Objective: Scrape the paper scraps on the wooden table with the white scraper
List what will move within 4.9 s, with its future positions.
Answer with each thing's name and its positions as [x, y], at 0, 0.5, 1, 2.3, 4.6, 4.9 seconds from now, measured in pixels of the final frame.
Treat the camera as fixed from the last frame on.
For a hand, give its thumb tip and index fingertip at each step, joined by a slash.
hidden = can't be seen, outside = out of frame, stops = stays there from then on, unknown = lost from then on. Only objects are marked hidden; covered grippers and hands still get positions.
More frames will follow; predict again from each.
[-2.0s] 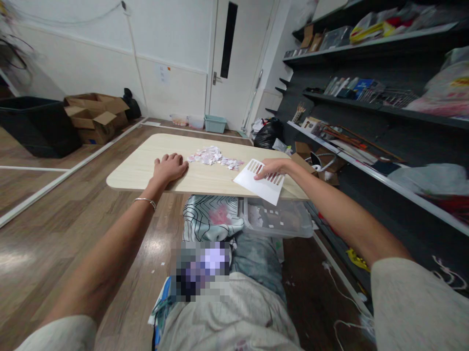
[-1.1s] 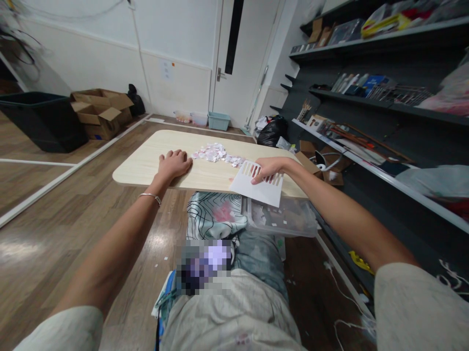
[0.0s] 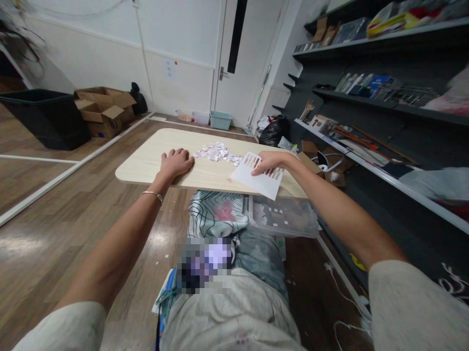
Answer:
white slotted plastic scraper: [257, 175] [259, 182] [259, 183] hidden hidden [261, 156]

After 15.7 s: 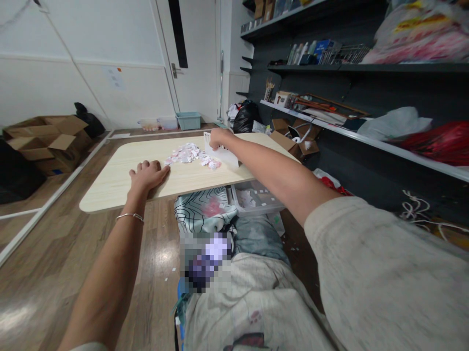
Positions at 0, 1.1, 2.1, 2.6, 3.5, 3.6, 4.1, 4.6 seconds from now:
white slotted plastic scraper: [221, 151] [238, 149] [218, 155] [222, 157] [229, 161] [227, 161] [235, 163] [232, 164]
right hand: [213, 152]/[211, 140] [230, 156]/[232, 144] [214, 159]/[211, 151] unknown

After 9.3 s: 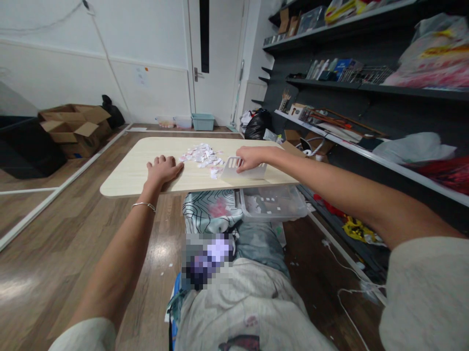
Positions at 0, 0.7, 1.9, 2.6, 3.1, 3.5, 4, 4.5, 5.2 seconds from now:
white slotted plastic scraper: [243, 170] [278, 169] [270, 172] [244, 168] [239, 169] [252, 169] [274, 168] [275, 171] [279, 173]
right hand: [239, 175]/[240, 165] [267, 176]/[271, 169] [265, 178]/[273, 174] [237, 175]/[243, 169] [232, 175]/[234, 166] [247, 175]/[248, 165] [267, 177]/[274, 169] [270, 176]/[274, 167] [273, 177]/[279, 173]

